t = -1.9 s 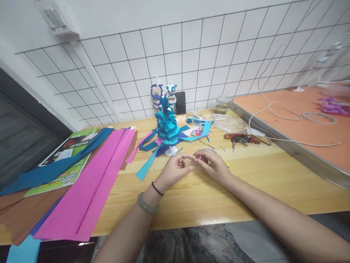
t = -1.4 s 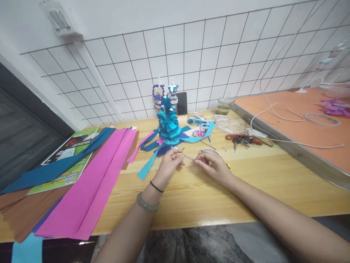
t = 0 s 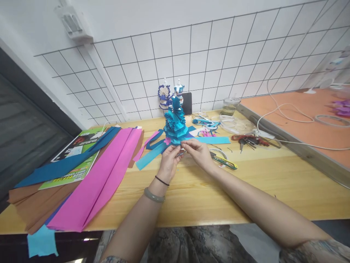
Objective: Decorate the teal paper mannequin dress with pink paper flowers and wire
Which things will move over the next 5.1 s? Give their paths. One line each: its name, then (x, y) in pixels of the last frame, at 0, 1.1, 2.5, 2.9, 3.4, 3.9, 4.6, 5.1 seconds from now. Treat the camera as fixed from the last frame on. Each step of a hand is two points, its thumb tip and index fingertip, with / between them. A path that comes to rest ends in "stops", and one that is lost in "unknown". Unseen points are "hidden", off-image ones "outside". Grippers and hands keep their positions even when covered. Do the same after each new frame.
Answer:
left hand: (180, 147)/(180, 148) (179, 148)/(180, 149) (179, 147)/(179, 148) (179, 147)/(179, 149) (178, 148)/(179, 148) (189, 160)/(183, 169) (109, 199)/(111, 200) (95, 195)/(95, 200)
right hand: (183, 145)/(181, 144) (184, 151)/(177, 144) (185, 151)/(178, 145) (186, 147)/(182, 143) (186, 146)/(182, 143) (184, 165)/(187, 173) (166, 190)/(175, 193) (126, 185)/(128, 185)

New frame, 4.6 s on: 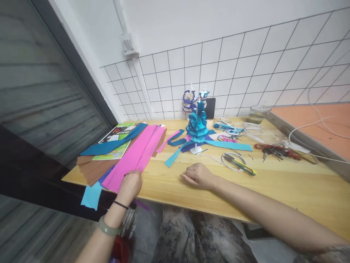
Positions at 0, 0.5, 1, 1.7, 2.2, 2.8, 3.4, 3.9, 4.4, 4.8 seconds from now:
small pink paper flower: (151, 157) (151, 157) (155, 158) (162, 161) (181, 165) (192, 168) (191, 163) (192, 164) (198, 148) (199, 144)
left hand: (139, 175)/(139, 177) (130, 169)/(129, 173) (128, 169)/(128, 171) (146, 167)/(146, 159) (181, 163)/(180, 161) (188, 167)/(197, 158) (192, 160)/(183, 146) (194, 160)/(186, 147) (192, 143)/(194, 144) (197, 144)/(199, 142)
right hand: (184, 176)/(191, 181) (151, 167)/(152, 168) (143, 165)/(142, 166) (155, 164)/(155, 165) (183, 164)/(181, 163) (197, 160)/(194, 160) (195, 161)/(195, 154) (197, 159)/(196, 154) (201, 145)/(207, 146) (201, 141)/(206, 142)

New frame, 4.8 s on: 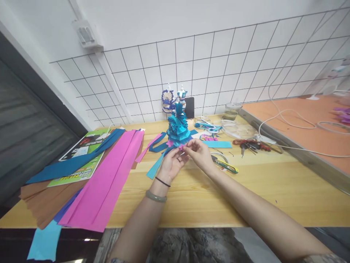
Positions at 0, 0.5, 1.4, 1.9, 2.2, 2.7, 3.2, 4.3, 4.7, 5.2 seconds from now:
left hand: (180, 150)/(181, 148) (179, 150)/(180, 150) (179, 150)/(179, 150) (178, 149)/(179, 149) (178, 150)/(180, 148) (178, 152)/(179, 150) (183, 155)/(182, 151) (183, 156)/(182, 152) (182, 154)/(180, 151) (175, 150)/(173, 150)
right hand: (183, 147)/(189, 147) (182, 147)/(187, 146) (182, 147)/(187, 146) (186, 145)/(188, 145) (182, 147)/(187, 146) (192, 141)/(193, 146) (206, 121)/(207, 131) (176, 105)/(172, 106) (174, 105)/(174, 107) (173, 105)/(174, 109)

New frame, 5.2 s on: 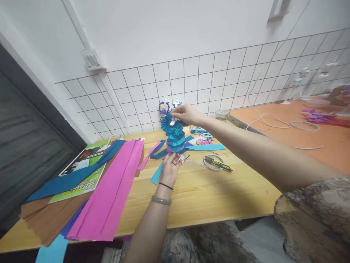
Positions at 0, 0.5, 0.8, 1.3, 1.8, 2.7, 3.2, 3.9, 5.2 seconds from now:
yellow and black thread snips: (219, 164) (219, 164) (219, 164) (219, 164) (219, 164) (219, 164) (219, 164) (219, 164) (216, 149)
long pink crepe paper sheet: (109, 188) (109, 188) (109, 188) (109, 188) (109, 188) (118, 176) (116, 176) (115, 183) (115, 183)
left hand: (176, 154)/(174, 154) (178, 155)/(176, 154) (179, 156)/(177, 155) (183, 160)/(184, 159) (174, 170)/(173, 172) (108, 204)/(108, 195) (105, 203)/(103, 194) (137, 187)/(135, 187) (198, 164)/(198, 166)
right hand: (172, 115)/(172, 119) (172, 116)/(171, 118) (173, 116)/(172, 116) (203, 134)/(198, 135) (184, 191)/(185, 194) (187, 189)/(189, 195) (187, 190)/(190, 195) (187, 189)/(190, 195) (216, 152)/(216, 154)

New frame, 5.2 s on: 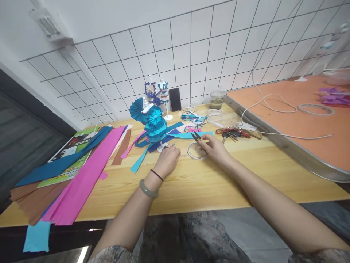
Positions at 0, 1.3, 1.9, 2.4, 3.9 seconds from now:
yellow and black thread snips: (199, 140) (190, 163) (192, 159) (191, 164) (190, 157)
left hand: (179, 154)/(180, 157) (179, 157)/(181, 163) (181, 159)/(183, 159) (184, 162)/(186, 160) (185, 162)/(182, 160)
right hand: (199, 142)/(199, 144) (187, 157)/(186, 159) (186, 160)/(183, 157) (186, 159)/(182, 159) (183, 159)/(182, 159)

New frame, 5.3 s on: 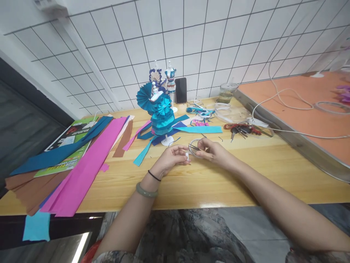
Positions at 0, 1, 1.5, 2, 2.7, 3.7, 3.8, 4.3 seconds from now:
yellow and black thread snips: (198, 149) (195, 155) stops
short strip of white tape: (188, 156) (189, 156) (189, 156) (189, 157) (189, 157) (187, 152) (187, 152) (182, 151)
left hand: (190, 158)/(189, 151) (192, 161)/(192, 152) (192, 162)/(193, 153) (193, 162)/(194, 153) (191, 162)/(191, 148) (188, 152)/(187, 151) (189, 155)/(187, 154) (185, 152)/(184, 154)
right hand: (195, 153)/(198, 149) (194, 160)/(199, 158) (194, 160)/(199, 157) (194, 160)/(199, 159) (194, 160)/(198, 158) (193, 158)/(195, 151) stops

